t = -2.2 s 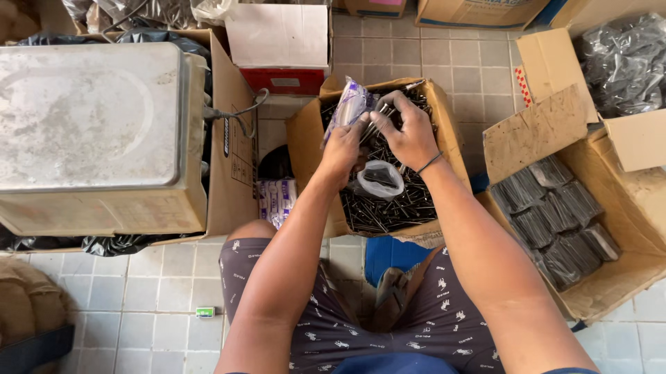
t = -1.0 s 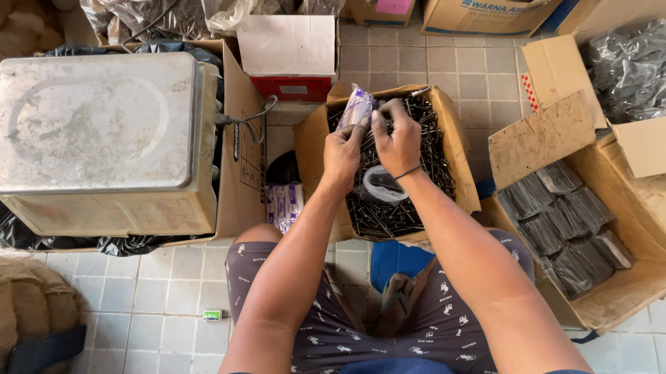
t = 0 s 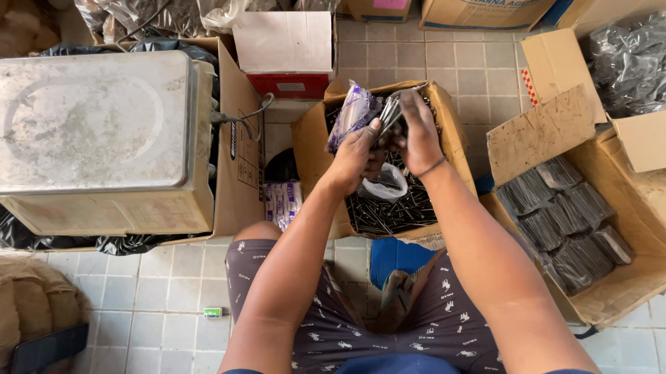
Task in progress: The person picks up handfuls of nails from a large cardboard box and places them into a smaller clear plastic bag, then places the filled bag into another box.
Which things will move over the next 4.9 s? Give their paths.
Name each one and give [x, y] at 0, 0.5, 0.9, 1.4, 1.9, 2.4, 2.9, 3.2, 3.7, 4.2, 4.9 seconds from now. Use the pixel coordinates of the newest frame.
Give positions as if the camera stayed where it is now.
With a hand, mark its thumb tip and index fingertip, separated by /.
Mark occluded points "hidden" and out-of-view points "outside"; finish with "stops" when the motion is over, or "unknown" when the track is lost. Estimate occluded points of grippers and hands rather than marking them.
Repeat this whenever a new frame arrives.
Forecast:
handful of dark nails: [387, 117] [392, 119] [393, 119] [396, 139] [385, 172] hidden hidden hidden hidden hidden hidden
left hand: [382, 118]/[386, 146] [388, 117]/[400, 142] [388, 145]/[393, 134] [391, 151]/[382, 141] [382, 173]/[372, 167] [385, 175]/[376, 165] [383, 161]/[375, 154] [384, 167]/[377, 155] [394, 195]/[377, 185] [383, 177]/[371, 170] [402, 148]/[387, 148]
right hand: [391, 103]/[388, 119] [388, 124]/[389, 131] [382, 123]/[384, 128] [387, 141]/[388, 141] [381, 179]/[386, 181] [384, 186]/[386, 179] [398, 188]/[402, 189] [383, 189]/[380, 184] [405, 197]/[410, 200] [422, 173]/[413, 173] [427, 148]/[438, 145]

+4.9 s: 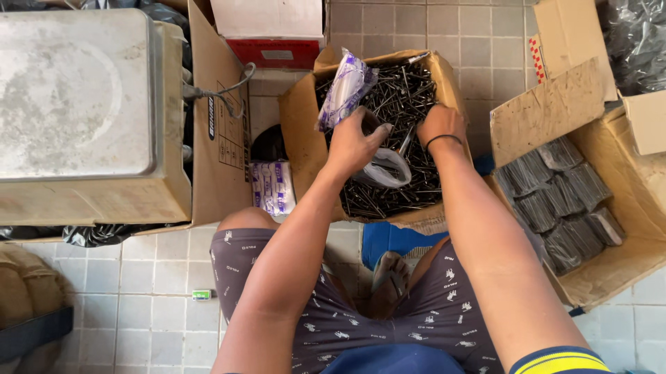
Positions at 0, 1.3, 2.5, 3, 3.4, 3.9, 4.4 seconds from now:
handful of dark nails: hidden hidden [430, 100] [371, 109] [370, 111] [362, 113] [369, 121]
left hand: [398, 127]/[382, 126] [377, 132]/[372, 130] [398, 107]/[382, 112] [327, 73]/[360, 71] [342, 73]/[363, 80] [340, 70]/[361, 75] [355, 79]/[351, 65]
right hand: [424, 125]/[436, 121] [424, 110]/[426, 103] [437, 103]/[444, 97] [379, 123]/[387, 116] [369, 128]/[374, 116] [380, 108]/[373, 111] [385, 103]/[379, 106]

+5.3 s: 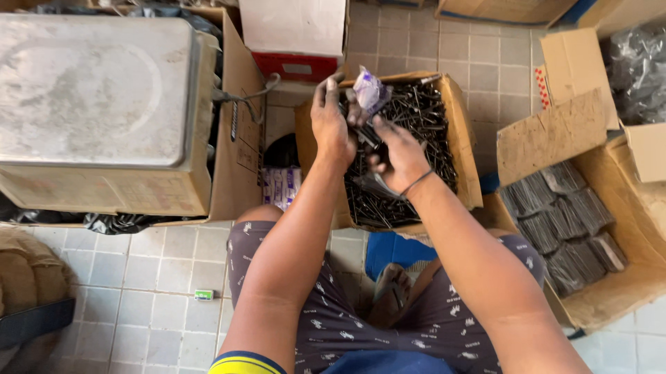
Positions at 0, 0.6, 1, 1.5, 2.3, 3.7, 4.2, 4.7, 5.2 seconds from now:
small clear plastic bag: [373, 184] [373, 184] [373, 184] [373, 184] [373, 184] [384, 183] [383, 179] [387, 178] [391, 175]
handful of dark nails: [369, 138] [400, 118] [406, 142] [415, 121] [414, 131] [396, 178] [393, 173] hidden hidden
left hand: [332, 87]/[340, 78] [410, 124]/[406, 111] [419, 161]/[410, 159] [417, 142]/[415, 145] [415, 160]/[408, 166] [388, 170]/[384, 160] [398, 169]/[385, 155] [392, 162]/[386, 161] [388, 175]/[384, 156]
right hand: [374, 121]/[370, 130] [408, 98]/[410, 111] [401, 123]/[405, 125] [407, 132]/[407, 132] [396, 136]/[402, 129] [391, 187]/[396, 182] [398, 187]/[399, 179] [402, 193]/[410, 195] [411, 174]/[410, 174]

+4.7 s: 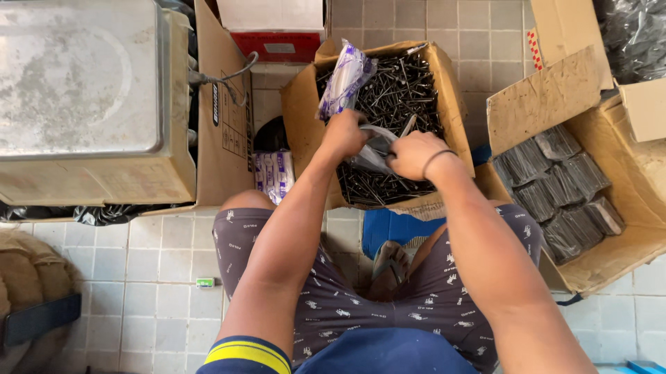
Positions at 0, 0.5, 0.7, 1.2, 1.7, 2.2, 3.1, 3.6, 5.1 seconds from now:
handful of dark nails: hidden hidden hidden hidden hidden hidden [413, 101] [387, 78] [351, 74]
left hand: [378, 133]/[372, 132] [375, 147]/[370, 128] [373, 146]/[364, 127] [372, 128]/[350, 123] [356, 123]/[343, 118] [361, 114]/[348, 110] [419, 136]/[411, 99] [394, 107]/[384, 103] [368, 74]/[372, 92]
right hand: [390, 164]/[399, 166] [397, 143]/[396, 144] [417, 114]/[412, 115] [386, 94]/[399, 59] [396, 72]/[397, 65] [403, 75]/[404, 71] [407, 111]/[417, 97] [394, 77]/[407, 41] [363, 47]/[343, 40]

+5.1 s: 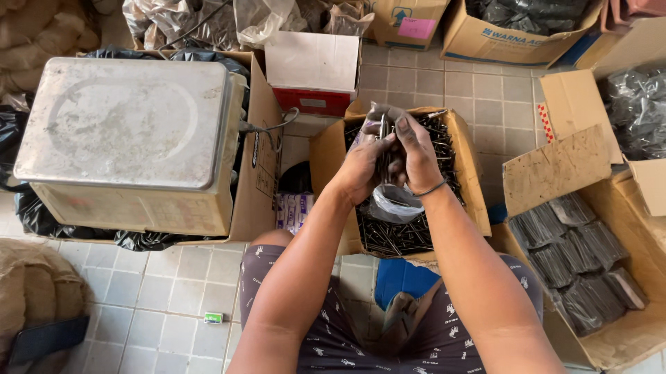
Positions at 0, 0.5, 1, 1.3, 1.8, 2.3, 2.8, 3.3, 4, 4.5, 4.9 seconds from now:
handful of dark nails: [384, 137] [372, 147] [355, 143] [371, 134] [391, 129] [392, 141] [402, 136] [410, 152] [403, 192] hidden hidden
left hand: [399, 138]/[401, 153] [366, 124]/[368, 135] [355, 116]/[360, 123] [369, 108]/[376, 105] [391, 125]/[374, 111] [387, 131]/[387, 132] [397, 132]/[388, 162] [396, 139]/[384, 149] [395, 183]/[390, 177] [399, 188]/[392, 177] [406, 189]/[393, 178]
right hand: [398, 119]/[379, 110] [362, 203]/[372, 109] [368, 168]/[382, 123] [364, 150]/[370, 143] [398, 143]/[396, 143] [399, 147]/[399, 146] [395, 155]/[402, 139] [404, 155]/[404, 149] [399, 206]/[405, 201] [400, 208]/[395, 201] [398, 205]/[402, 198]

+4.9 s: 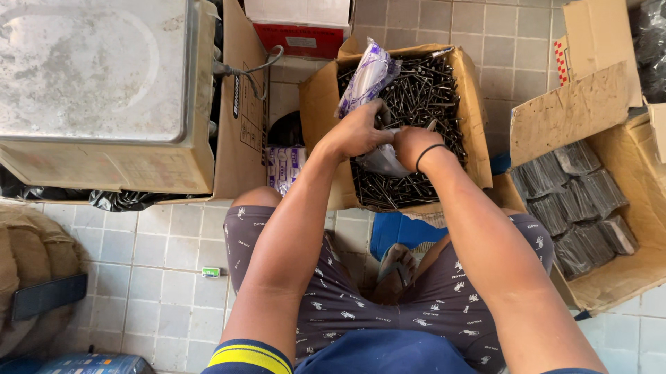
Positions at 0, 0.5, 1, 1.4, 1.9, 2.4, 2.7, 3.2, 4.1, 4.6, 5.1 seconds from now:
small clear plastic bag: [383, 156] [401, 158] stops
handful of dark nails: hidden hidden hidden hidden hidden hidden hidden [458, 136] [443, 99] [432, 98] [419, 106]
left hand: [408, 136]/[393, 123] [402, 157]/[385, 147] [382, 142]/[374, 132] [387, 146]/[366, 123] [386, 112]/[364, 102] [381, 114]/[361, 105] [391, 109]/[375, 100] [398, 89]/[396, 83] [435, 120]/[432, 136] [437, 110]/[440, 124] [430, 114]/[433, 118]
right hand: [397, 154]/[401, 147] [425, 155]/[423, 151] [412, 145]/[411, 133] [424, 179]/[439, 140] [434, 166]/[432, 136] [432, 157]/[426, 157] [438, 159]/[427, 156] [464, 145]/[466, 140] [467, 78]/[450, 81] [437, 89]/[433, 78] [433, 86]/[427, 93]

